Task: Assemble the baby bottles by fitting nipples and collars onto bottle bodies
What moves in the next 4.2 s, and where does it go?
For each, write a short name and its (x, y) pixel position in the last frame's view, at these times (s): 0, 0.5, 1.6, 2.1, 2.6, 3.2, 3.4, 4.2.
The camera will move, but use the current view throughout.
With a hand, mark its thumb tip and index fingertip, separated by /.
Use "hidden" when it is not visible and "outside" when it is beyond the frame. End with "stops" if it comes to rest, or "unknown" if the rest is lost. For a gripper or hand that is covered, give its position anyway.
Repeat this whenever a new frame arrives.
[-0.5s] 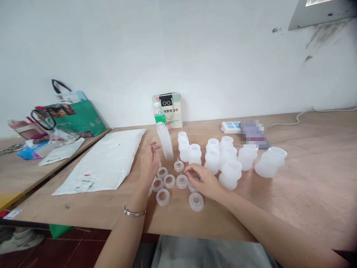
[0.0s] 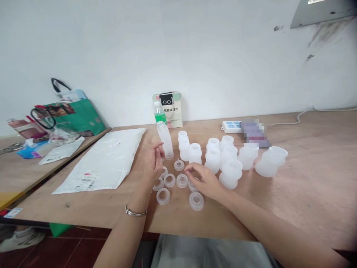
translucent screw collar: (170, 180) (170, 180) (170, 178) (181, 144) (185, 138) (185, 119) (180, 124) (173, 128)
clear silicone nipple: (158, 151) hidden hidden hidden (164, 131) (168, 136) (173, 141) (174, 133)
left hand: (159, 149)/(164, 144) (181, 172)/(181, 173) (172, 173)/(174, 174) (186, 141)/(186, 143) (182, 133)/(183, 129) (179, 149)/(173, 129) (182, 156)/(180, 142) (182, 151)/(173, 125)
right hand: (188, 174)/(184, 173) (188, 173)/(184, 174) (188, 172)/(185, 172) (183, 136)/(182, 131) (184, 150)/(177, 128) (193, 110)/(197, 125) (187, 121)/(190, 124) (185, 128)/(186, 131)

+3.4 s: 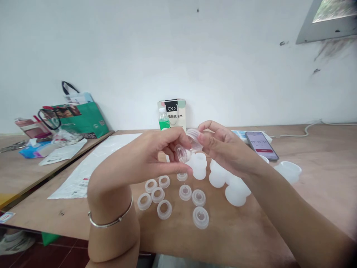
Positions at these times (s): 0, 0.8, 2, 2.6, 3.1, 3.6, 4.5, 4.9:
translucent screw collar: (195, 138) (191, 146) (181, 140) (184, 139) (190, 142) (199, 149) (184, 155) (179, 202)
clear silicone nipple: (182, 153) (185, 146) (178, 140) (181, 139) (190, 141) (199, 147) (185, 153) (179, 199)
left hand: (192, 170)/(190, 155) (193, 166)/(185, 137) (186, 154)/(183, 131) (192, 149)/(179, 133) (196, 149)/(188, 137) (200, 151)/(194, 147) (176, 152)/(171, 133) (175, 158)/(173, 135)
right hand: (199, 133)/(201, 135) (199, 143)/(197, 143) (192, 146)/(195, 151) (198, 141)/(202, 147) (197, 138)/(194, 142) (197, 139)/(197, 147) (191, 150)/(193, 153) (184, 194)/(183, 198)

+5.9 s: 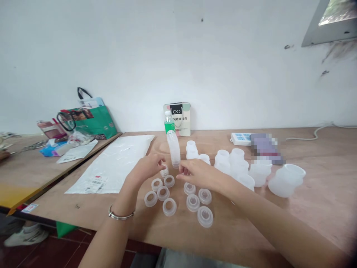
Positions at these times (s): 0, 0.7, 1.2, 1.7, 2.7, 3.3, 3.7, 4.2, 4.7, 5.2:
translucent screw collar: (169, 181) (169, 181) (175, 164) (184, 135) hidden hidden (208, 134) (210, 134) (199, 135) (181, 154)
clear silicone nipple: hidden (177, 160) (194, 156) (217, 144) (202, 137) (207, 135) (209, 134) (209, 133) (198, 134) (180, 154)
left hand: (164, 166)/(165, 165) (173, 154)/(174, 143) (170, 182)/(173, 183) (175, 141)/(176, 127) (202, 133)/(197, 125) (211, 128)/(216, 122) (207, 124)/(203, 124) (205, 123)/(195, 123) (201, 138)/(200, 132) (185, 162)/(182, 145)
right hand: (179, 176)/(183, 177) (182, 157)/(180, 153) (194, 143)/(192, 157) (220, 132)/(215, 140) (200, 122)/(195, 117) (214, 115)/(200, 127) (210, 117)/(208, 132) (210, 119)/(208, 131) (200, 122)/(201, 128) (183, 136)/(186, 138)

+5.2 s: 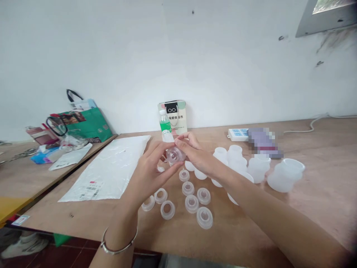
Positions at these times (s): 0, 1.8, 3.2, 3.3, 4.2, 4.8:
translucent screw collar: (175, 156) (177, 184) stops
clear silicone nipple: (175, 156) (177, 182) stops
translucent screw collar: hidden (149, 189) (192, 132) (193, 133) (189, 140) (187, 138)
clear silicone nipple: hidden (173, 153) (187, 133) (187, 134) (188, 139) (186, 138)
left hand: (179, 164)/(176, 146) (160, 179)/(158, 180) (187, 140)/(196, 131) (188, 140)/(196, 133) (184, 144)/(186, 146) (181, 145)/(182, 149)
right hand: (176, 137)/(180, 138) (170, 156)/(171, 149) (195, 126)/(188, 123) (195, 128)/(191, 124) (194, 124)/(182, 127) (193, 123)/(185, 128)

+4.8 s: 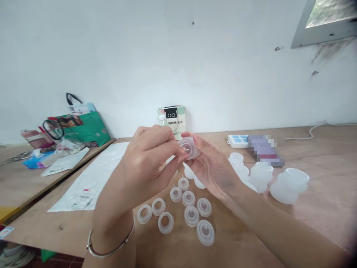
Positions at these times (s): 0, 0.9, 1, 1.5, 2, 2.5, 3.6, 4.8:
translucent screw collar: (188, 148) (166, 161) (159, 170) (153, 182) stops
clear silicone nipple: (187, 148) (164, 159) (159, 169) (153, 180) stops
translucent screw collar: (166, 223) (166, 223) (166, 223) (166, 223) (164, 223) (168, 201) (201, 188) (193, 188)
clear silicone nipple: hidden hidden hidden hidden hidden (155, 169) (157, 162) (188, 184)
left hand: (182, 155)/(182, 160) (171, 168)/(174, 155) (163, 175)/(166, 165) (156, 181)/(155, 176) (163, 179)/(164, 181) (157, 171)/(158, 174) (164, 166)/(164, 159) (194, 186)/(190, 177)
right hand: (194, 132)/(186, 136) (185, 158)/(181, 161) (187, 167)/(185, 169) (196, 206)/(187, 205) (169, 224)/(170, 224) (176, 212)/(173, 209) (205, 198)/(203, 195) (197, 197)/(200, 186)

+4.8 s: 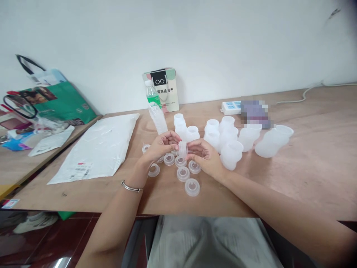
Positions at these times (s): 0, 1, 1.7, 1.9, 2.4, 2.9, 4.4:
translucent screw collar: (182, 150) (182, 145) (179, 149) (180, 150) (180, 156) (176, 161) (171, 186)
clear silicone nipple: (177, 147) (184, 146) (181, 149) (181, 150) (181, 155) (177, 160) (171, 185)
left hand: (183, 148)/(179, 141) (185, 155)/(180, 142) (181, 159)/(178, 144) (181, 160)/(181, 144) (180, 166)/(186, 149) (168, 167)/(179, 151) (158, 170)/(152, 162)
right hand: (186, 157)/(190, 148) (194, 147)/(192, 150) (197, 152)/(192, 157) (195, 149)/(192, 153) (194, 153)/(191, 156) (190, 157)/(186, 160) (208, 141)/(201, 145)

